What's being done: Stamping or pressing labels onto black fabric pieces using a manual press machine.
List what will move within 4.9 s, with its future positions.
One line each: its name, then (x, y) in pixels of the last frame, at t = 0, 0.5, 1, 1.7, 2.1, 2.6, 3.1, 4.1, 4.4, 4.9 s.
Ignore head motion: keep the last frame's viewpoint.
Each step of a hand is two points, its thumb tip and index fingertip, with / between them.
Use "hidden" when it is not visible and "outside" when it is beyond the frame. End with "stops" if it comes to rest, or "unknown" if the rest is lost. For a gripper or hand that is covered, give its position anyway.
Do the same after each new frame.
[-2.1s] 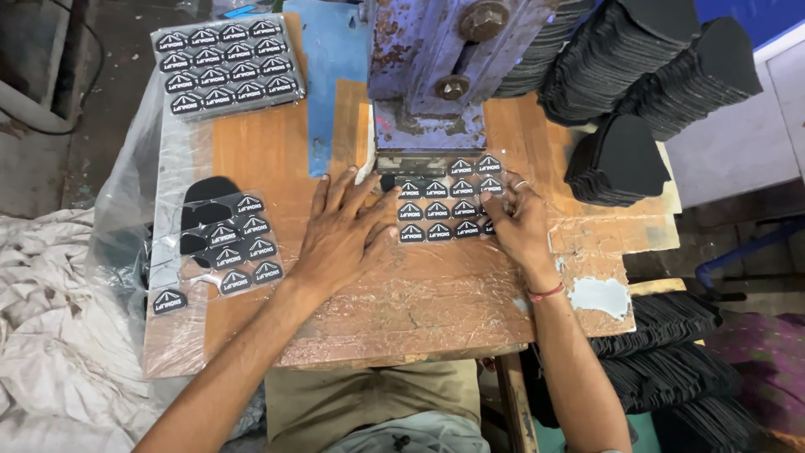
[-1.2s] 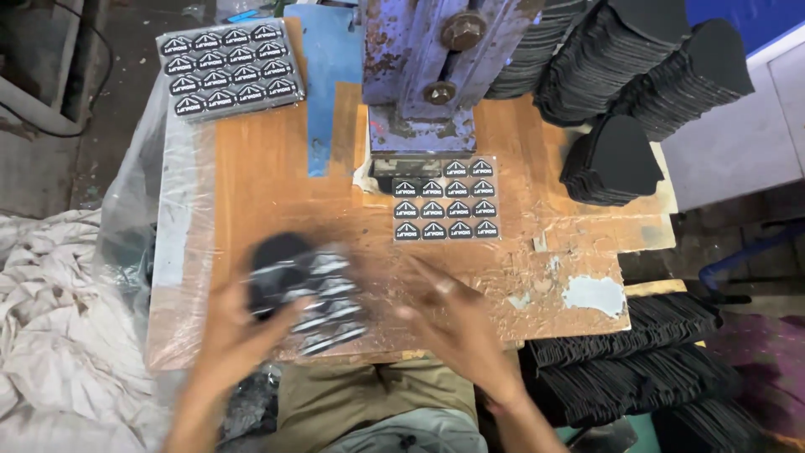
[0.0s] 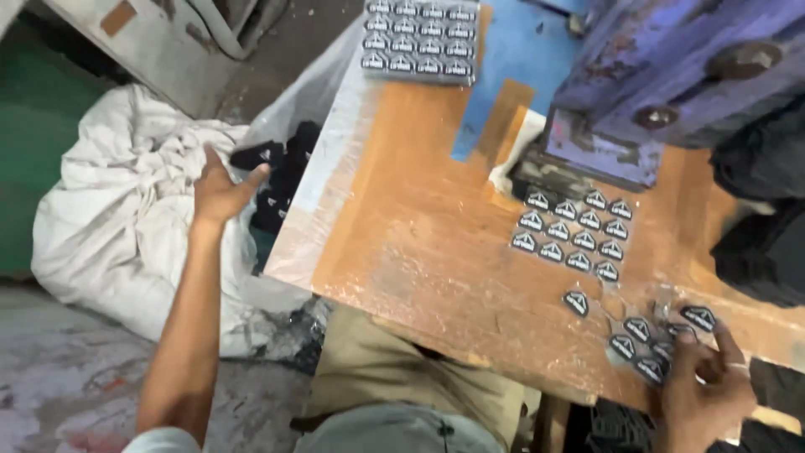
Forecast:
partly used clear label sheet: (639, 335) (668, 360) (668, 360) (668, 360) (668, 360) (668, 360) (527, 269) (515, 185) stops
nearly full clear label sheet: (572, 234) (578, 228) (388, 251) (339, 204) stops
black fabric piece: (538, 194) (545, 190) (352, 190) (305, 157) stops
black fabric piece: hidden hidden (791, 261) (526, 196) (526, 194) (528, 193) (525, 193) (532, 193) stops
left hand: (260, 168)/(208, 145) (540, 198)/(532, 123) (351, 207)/(340, 213) (493, 235)/(501, 186) (493, 233)/(500, 183) (491, 238)/(499, 194) (485, 242)/(499, 198) (491, 234)/(506, 190) stops
right hand: (682, 340)/(707, 329) (757, 366)/outside (737, 322)/(753, 312) (521, 250)/(548, 203) (511, 243)/(538, 215) (594, 322)/(643, 320) (581, 290)/(578, 275) (554, 212)/(572, 190) stops

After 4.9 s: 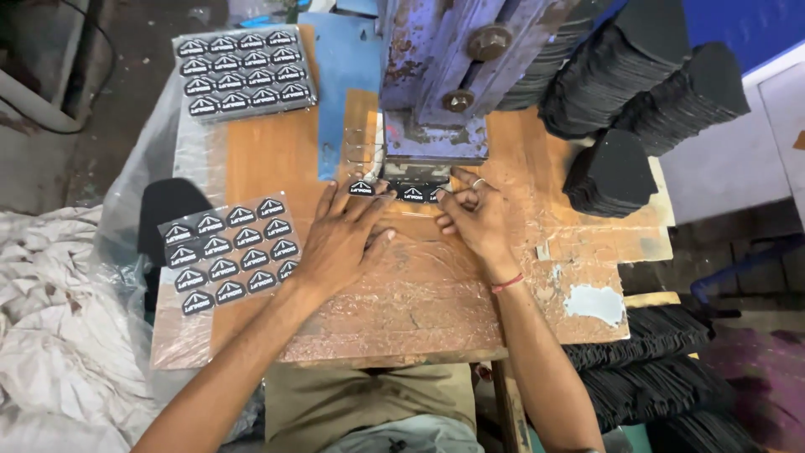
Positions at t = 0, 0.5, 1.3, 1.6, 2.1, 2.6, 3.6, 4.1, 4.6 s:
partly used clear label sheet: (400, 181) (405, 184) (405, 184) (405, 184) (405, 184) (422, 203) (211, 236) stops
nearly full clear label sheet: (231, 254) (226, 261) (433, 275) (521, 281) (529, 279) (565, 285) stops
black fabric piece: (177, 220) (163, 228) (362, 213) (348, 236) hidden hidden hidden hidden hidden
black fabric piece: (414, 190) (415, 187) (415, 187) (415, 187) (415, 187) (416, 199) (204, 228) stops
black fabric piece: hidden hidden hidden hidden hidden (633, 159) (407, 259) (405, 256) (398, 264)
left hand: (390, 231)/(388, 188) (180, 255)/(141, 239) (368, 236)/(346, 199) (353, 260)/(324, 208) (236, 230)/(177, 193) (372, 228)/(400, 195) (387, 286)/(379, 240) (389, 283)/(394, 256) (389, 279)/(389, 255)
right hand: (440, 191)/(451, 165) (498, 283)/(501, 268) (419, 336)/(436, 315) (549, 266)/(553, 257) (573, 266)/(586, 249) (635, 214)/(660, 181) (440, 283)/(448, 251) (422, 301)/(433, 295) (433, 277)/(438, 253)

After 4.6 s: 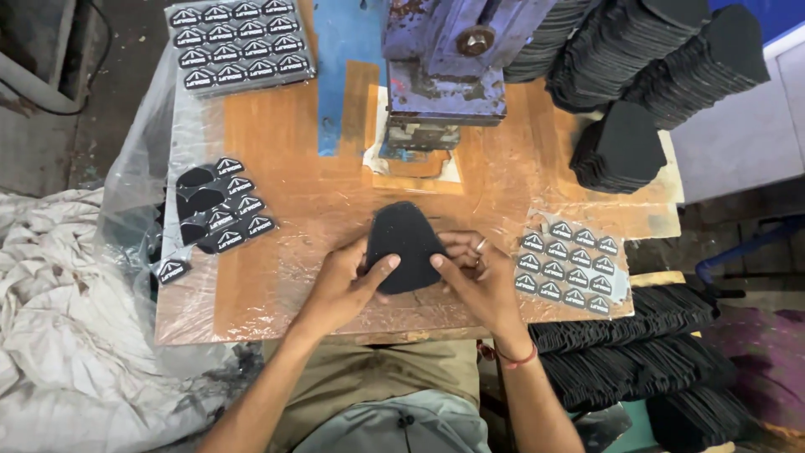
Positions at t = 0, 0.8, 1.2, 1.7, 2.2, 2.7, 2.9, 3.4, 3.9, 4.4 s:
partly used clear label sheet: (214, 216) (214, 216) (214, 216) (214, 216) (214, 216) (214, 216) (214, 216) (214, 216) (165, 241) (387, 264)
nearly full clear label sheet: (567, 266) (567, 266) (567, 266) (578, 275) (424, 216) (459, 160) (457, 161) (460, 165) (462, 158) (462, 158)
black fabric piece: (208, 208) (208, 208) (208, 208) (208, 208) (208, 208) (208, 208) (208, 208) (208, 208) (132, 230) (380, 238)
black fabric piece: (404, 247) (420, 167) (421, 166) (421, 167) (420, 162) (410, 158) stops
left hand: (394, 261)/(394, 238) (400, 195)/(393, 167) (402, 215)/(398, 169) (400, 214)/(396, 167) (387, 210)/(394, 167) (395, 207)/(400, 171) (397, 208)/(403, 171) (397, 213)/(401, 178) (177, 251)/(146, 228) (348, 241)/(295, 173)
right hand: (439, 259)/(444, 236) (444, 181)/(447, 164) (435, 196)/(441, 169) (590, 286)/(635, 273) (468, 215)/(472, 186) (488, 168)/(489, 152) (488, 169)/(491, 155) (492, 176)/(496, 157) (522, 279)/(524, 257) (411, 242)/(411, 222)

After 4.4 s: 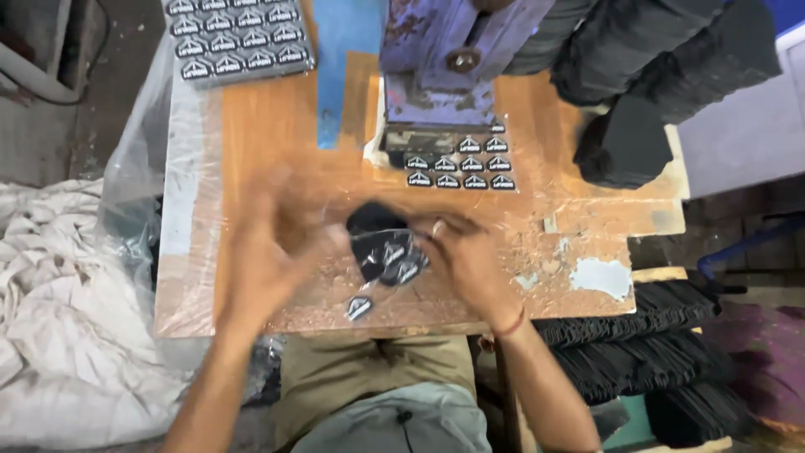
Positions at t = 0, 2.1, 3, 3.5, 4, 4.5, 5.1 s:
partly used clear label sheet: (387, 267) hidden (555, 274) (555, 274) (555, 274) (591, 292) (345, 233)
nearly full clear label sheet: (460, 156) (371, 248) (241, 224) (231, 230) stops
black fabric piece: (410, 160) (332, 206) (172, 202) (179, 205) stops
black fabric piece: hidden hidden (425, 217) (417, 179) stops
left hand: (349, 244)/(297, 175) (352, 232)/(340, 206) (279, 211)/(224, 158) (399, 218)/(393, 169) (399, 224)/(400, 179) stops
right hand: (413, 245)/(412, 225) (502, 135)/(504, 98) (425, 309)/(445, 244) (427, 224)/(439, 181) (431, 213)/(442, 191) (608, 300)/(632, 295) (403, 251)/(396, 233)

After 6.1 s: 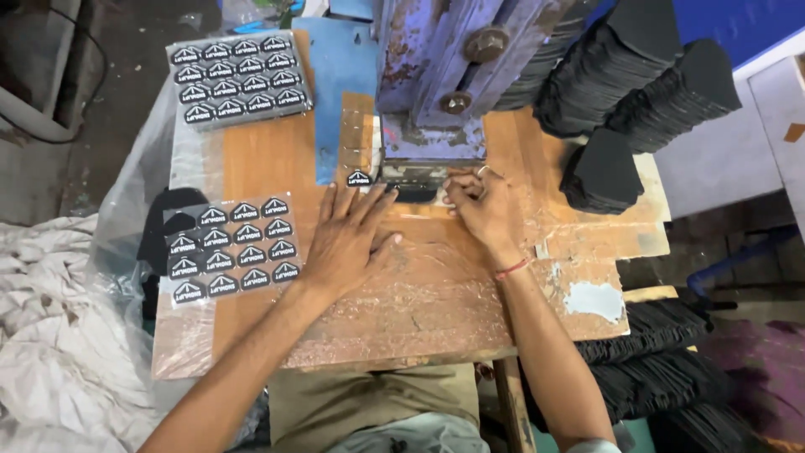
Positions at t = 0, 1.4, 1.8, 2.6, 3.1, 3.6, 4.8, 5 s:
partly used clear label sheet: (384, 169) (399, 166) (399, 166) (399, 166) (399, 166) (420, 256) (223, 221) (223, 221)
nearly full clear label sheet: (231, 249) (231, 249) (286, 330) (558, 263) (567, 275) (576, 276) stops
black fabric piece: (177, 226) (175, 210) (258, 298) (62, 251) hidden hidden hidden hidden
black fabric piece: (411, 191) (418, 187) (418, 187) (418, 187) (418, 187) (409, 269) (234, 229) (234, 229)
black fabric piece: hidden hidden hidden hidden hidden (603, 158) (409, 187) (414, 187)
left hand: (396, 236)/(389, 189) (229, 229)/(190, 203) (276, 317)/(244, 265) (77, 255)/(46, 245) (389, 226)/(362, 164) (364, 292)/(391, 258) (394, 233)/(386, 189) (394, 231)/(386, 187)
right hand: (450, 185)/(451, 175) (495, 258)/(492, 245) (427, 318)/(440, 255) (578, 262)/(600, 245) (595, 265)/(615, 251) (612, 202)/(622, 177) (423, 234)/(428, 199) (481, 266)/(514, 225)

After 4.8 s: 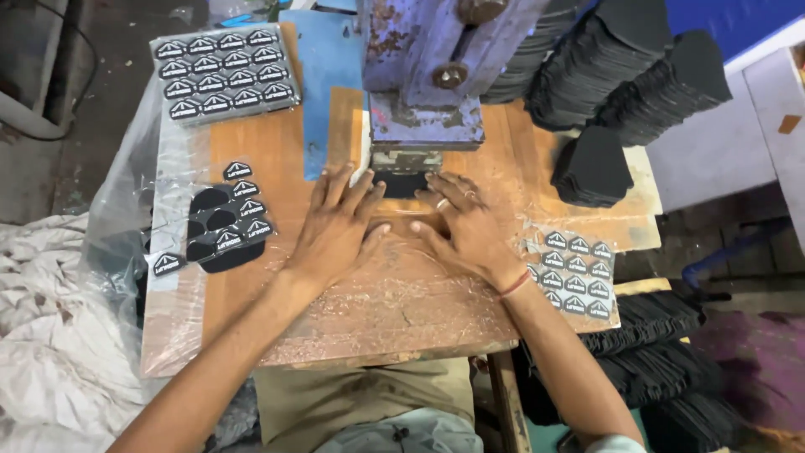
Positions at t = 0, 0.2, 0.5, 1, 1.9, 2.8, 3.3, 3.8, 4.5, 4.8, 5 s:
partly used clear label sheet: (214, 223) (214, 223) (214, 223) (214, 223) (214, 223) (183, 258) (351, 326) (369, 307) (525, 241) (550, 256) (559, 270)
nearly full clear label sheet: (566, 273) (566, 273) (618, 304) (436, 165) (444, 161) (445, 165) (445, 165) (445, 165) (445, 165) (445, 165) (435, 164)
black fabric piece: (225, 230) (225, 230) (225, 230) (225, 230) (225, 230) (174, 284) (358, 244) (345, 274) (86, 241) hidden hidden
black fabric piece: (401, 184) (407, 184) (402, 187) (388, 175) (395, 179) (398, 178) (398, 178) (398, 178) (398, 178) (398, 178) (388, 172)
left hand: (387, 231)/(378, 187) (387, 228)/(379, 185) (382, 230)/(378, 188) (378, 228)/(377, 188) (383, 224)/(388, 187) (213, 286)/(181, 252) (360, 262)/(339, 223) (331, 247)/(336, 195) (60, 258)/(41, 251) (268, 180)/(229, 139) (382, 175)/(348, 120)
right hand: (416, 232)/(421, 196) (474, 263)/(508, 221) (639, 311)/(645, 307) (469, 186)/(467, 172) (472, 171)/(470, 162) (462, 298)/(461, 266) (359, 325)/(354, 312) (425, 327)/(419, 316) (569, 255)/(574, 254) (593, 267)/(597, 257) (608, 266)/(630, 252)

